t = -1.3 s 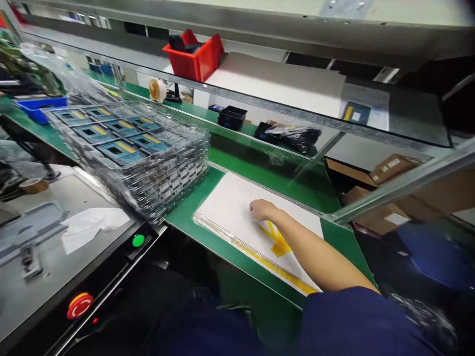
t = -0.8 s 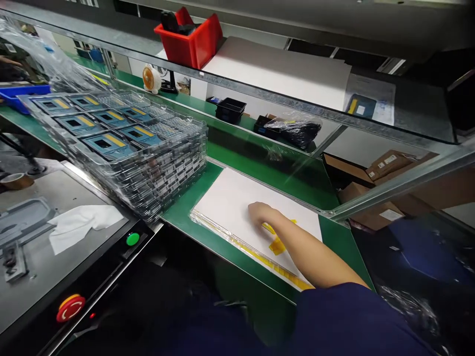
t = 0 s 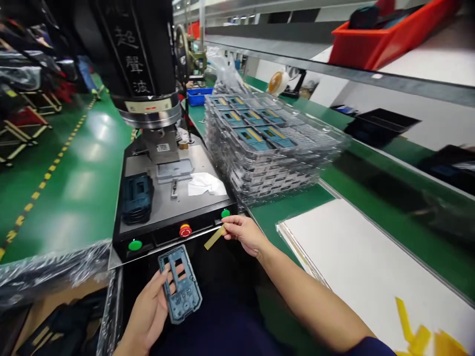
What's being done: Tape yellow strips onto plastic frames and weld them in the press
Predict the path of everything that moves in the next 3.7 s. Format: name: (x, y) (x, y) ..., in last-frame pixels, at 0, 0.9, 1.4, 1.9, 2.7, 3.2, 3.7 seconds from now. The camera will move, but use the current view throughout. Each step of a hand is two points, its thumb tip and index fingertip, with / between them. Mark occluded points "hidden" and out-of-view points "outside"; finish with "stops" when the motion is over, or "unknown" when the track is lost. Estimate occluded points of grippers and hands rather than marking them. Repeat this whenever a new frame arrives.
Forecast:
blue plastic frame: (180, 284) (182, 277) (176, 270) (181, 196) (173, 166) stops
yellow strip: (215, 237) (172, 269) (172, 271) (177, 200) (172, 170) stops
left hand: (168, 269)/(173, 259) (166, 261)/(180, 254) (162, 261)/(173, 252) (143, 271)/(137, 266) (132, 281)/(125, 281) unknown
right hand: (222, 224)/(223, 221) (181, 297)/(174, 297) (183, 303)/(182, 256) (192, 210)/(187, 189) (185, 169)/(178, 163) (179, 167)/(176, 164) (176, 172)/(176, 171)

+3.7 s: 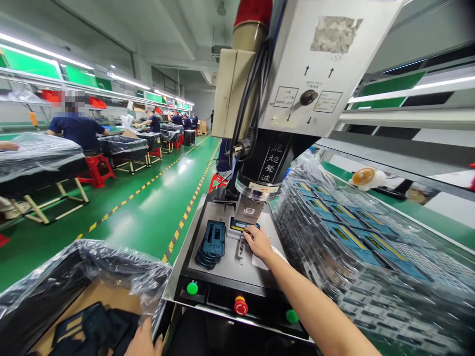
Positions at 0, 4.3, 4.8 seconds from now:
blue plastic frame: (243, 226) (242, 224) (248, 247)
yellow strip: (240, 229) (240, 227) (247, 252)
right hand: (245, 233)/(243, 232) (248, 230)/(248, 231) (259, 260)/(256, 258)

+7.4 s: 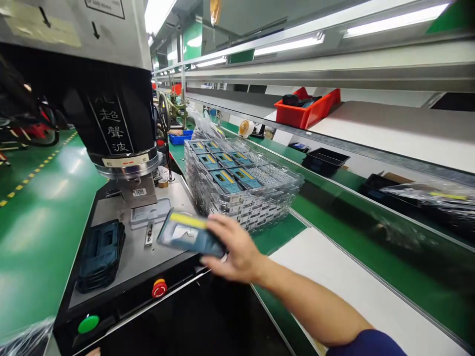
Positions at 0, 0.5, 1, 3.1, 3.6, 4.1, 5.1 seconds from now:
blue plastic frame: (191, 234) (264, 171) (269, 171) (263, 174) stops
yellow strip: (188, 221) (266, 168) hidden (265, 170) stops
blue plastic frame: hidden hidden hidden hidden outside outside (145, 329)
yellow strip: hidden hidden hidden (327, 306) (180, 304) outside (140, 337)
right hand: (205, 262)/(203, 224) (263, 176)/(275, 167) (267, 175)/(276, 171) (325, 297)/(321, 289) (196, 304)/(195, 301) outside (166, 350)/(154, 304)

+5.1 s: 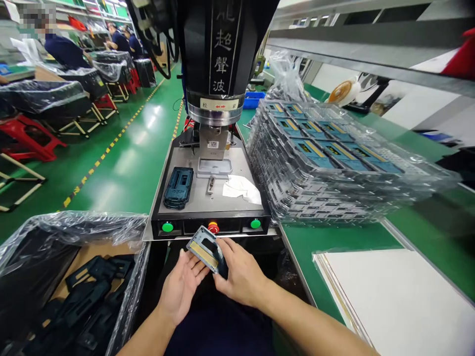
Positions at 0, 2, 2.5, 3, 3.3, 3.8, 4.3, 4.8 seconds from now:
blue plastic frame: (208, 251) (212, 164) stops
yellow strip: (203, 254) (209, 167) (211, 166) (211, 166) (211, 166) (211, 166) hidden hidden
right hand: (220, 272)/(214, 238) (214, 166)/(213, 164) (212, 169)/(212, 172) (228, 203)/(233, 216) (247, 219)/(253, 233) (242, 229)/(245, 236) (231, 188)/(230, 184) (220, 175)/(221, 172)

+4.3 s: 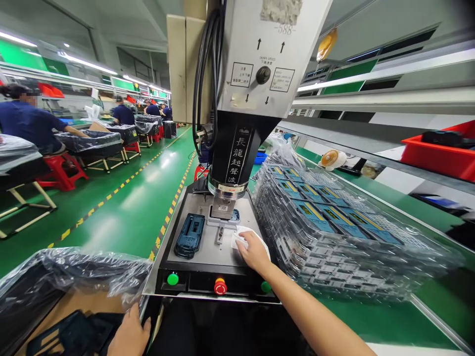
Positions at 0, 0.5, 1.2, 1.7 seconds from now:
right hand: (238, 241)/(238, 236) (228, 225)/(229, 222) (224, 219)/(226, 219) (223, 217)/(223, 222)

